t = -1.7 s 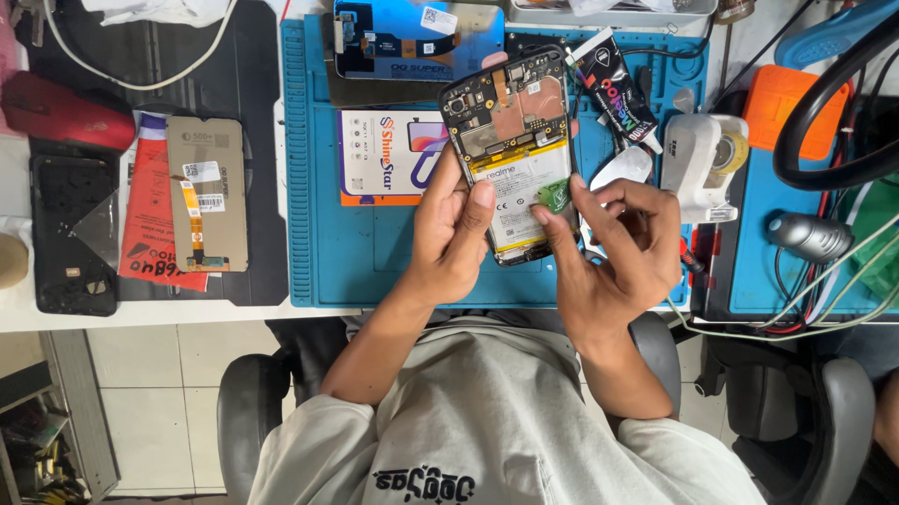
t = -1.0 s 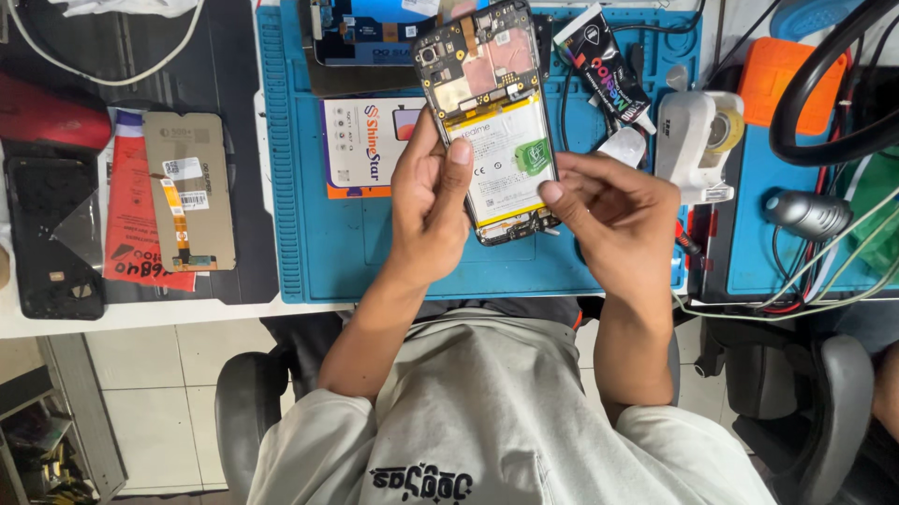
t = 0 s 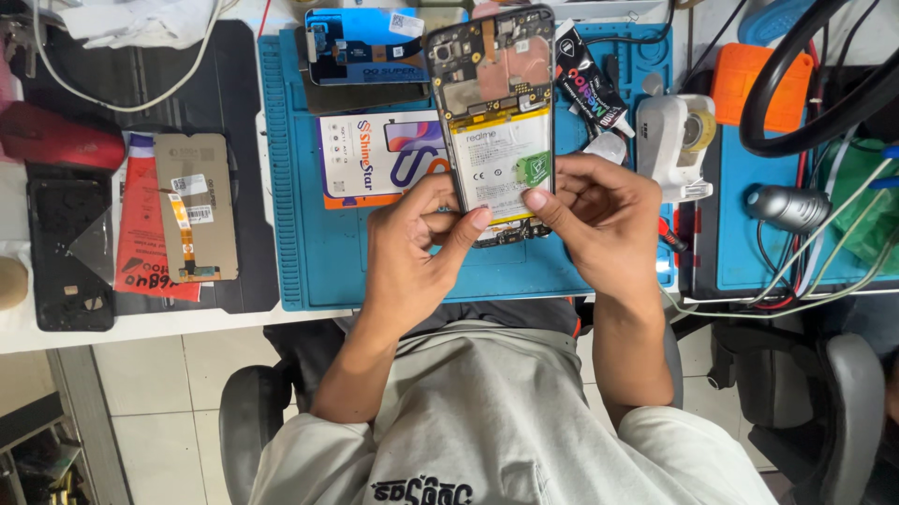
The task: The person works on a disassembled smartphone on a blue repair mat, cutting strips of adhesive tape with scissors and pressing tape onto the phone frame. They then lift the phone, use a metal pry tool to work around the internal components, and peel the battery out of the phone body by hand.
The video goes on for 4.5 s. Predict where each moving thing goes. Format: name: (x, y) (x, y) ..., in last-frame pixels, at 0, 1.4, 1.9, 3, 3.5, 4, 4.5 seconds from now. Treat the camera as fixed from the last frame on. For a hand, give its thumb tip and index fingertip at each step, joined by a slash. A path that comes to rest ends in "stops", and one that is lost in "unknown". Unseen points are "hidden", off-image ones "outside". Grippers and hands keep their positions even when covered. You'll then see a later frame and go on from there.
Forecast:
opened smartphone with exposed battery: (496, 129) (503, 164) (496, 149) (519, 193) (513, 208) (502, 217) (520, 219)
left hand: (483, 213)/(474, 188) (463, 166)/(453, 172) (456, 152)/(445, 166) (489, 236)/(471, 207) (492, 241)/(464, 226) (492, 222)/(468, 194) (501, 236)/(472, 204)
right hand: (532, 198)/(540, 166) (543, 180)/(535, 154) (524, 224)/(525, 197) (560, 185)/(569, 162) (548, 190)/(558, 174) (541, 200)/(559, 168) (533, 214)/(565, 203)

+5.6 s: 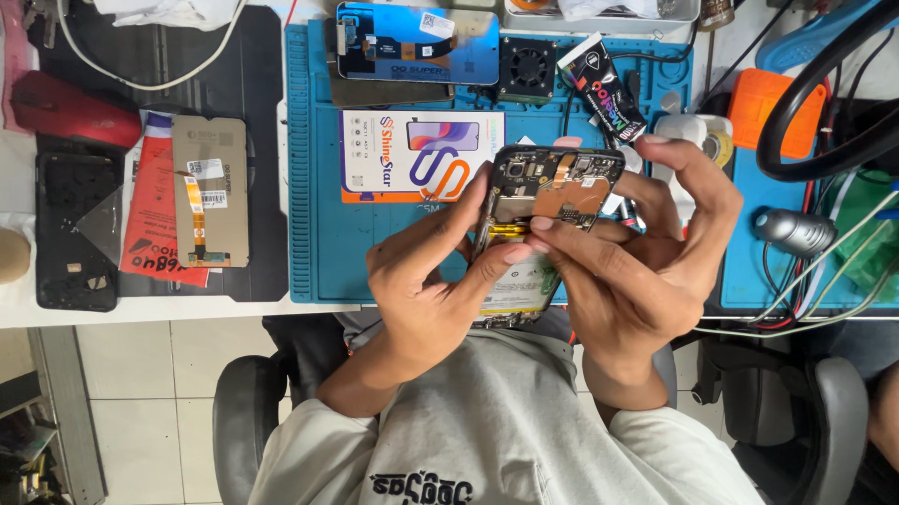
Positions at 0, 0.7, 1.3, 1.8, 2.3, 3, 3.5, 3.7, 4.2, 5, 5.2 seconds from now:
opened smartphone with exposed battery: (537, 234) (539, 240) (542, 242) (547, 246) (548, 251) (550, 260) (536, 245) (539, 229) (539, 234) stops
left hand: (525, 248)/(480, 172) (511, 239)/(489, 177) (516, 246)/(481, 199) (514, 249)/(490, 201) (516, 255)/(490, 212) (522, 265)/(487, 223) (509, 240)/(476, 184) (515, 226)/(490, 169) (520, 229)/(512, 213) (512, 227)/(507, 216) (515, 226)/(502, 216)
right hand: (531, 220)/(550, 217) (525, 235)/(538, 234) (538, 250)/(635, 194) (532, 250)/(592, 198) (533, 253)/(583, 205) (535, 263)/(586, 220) (536, 263)/(580, 177) (537, 241)/(584, 161) (544, 244)/(585, 164) (546, 239)/(587, 153) (538, 243)/(579, 152)

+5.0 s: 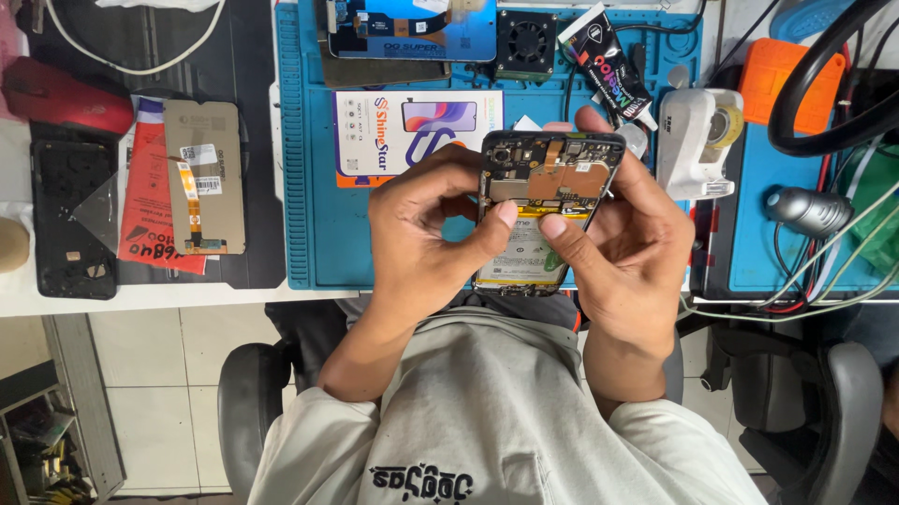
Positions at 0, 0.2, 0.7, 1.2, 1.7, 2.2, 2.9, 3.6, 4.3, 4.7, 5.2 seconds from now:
opened smartphone with exposed battery: (539, 213) (532, 214) (537, 213) (535, 214) (541, 213) (528, 218) (520, 232) (535, 221) (512, 209) (501, 195) (503, 203)
left hand: (510, 208)/(505, 196) (513, 207)/(500, 197) (519, 208)/(508, 189) (516, 210)/(505, 199) (517, 208)/(506, 204) (507, 212)/(495, 208) (507, 229)/(493, 212) (531, 214)/(519, 183) (529, 197)/(513, 146) (502, 170)/(487, 160) (498, 161)/(486, 155)
right hand: (545, 220)/(588, 129) (538, 224)/(580, 128) (543, 219)/(590, 123) (563, 208)/(586, 136) (566, 207)/(579, 150) (553, 209)/(565, 146) (539, 223)/(571, 149) (573, 216)/(589, 204) (548, 204)/(566, 196) (536, 187)/(565, 169) (550, 170)/(556, 146)

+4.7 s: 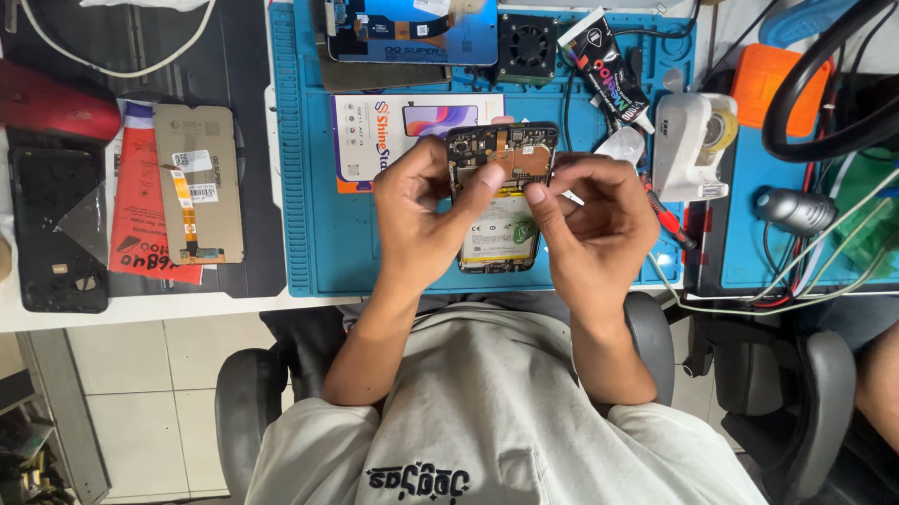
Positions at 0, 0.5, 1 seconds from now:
right hand: (534, 189)/(563, 171) (548, 172)/(553, 148) (541, 182)/(555, 160)

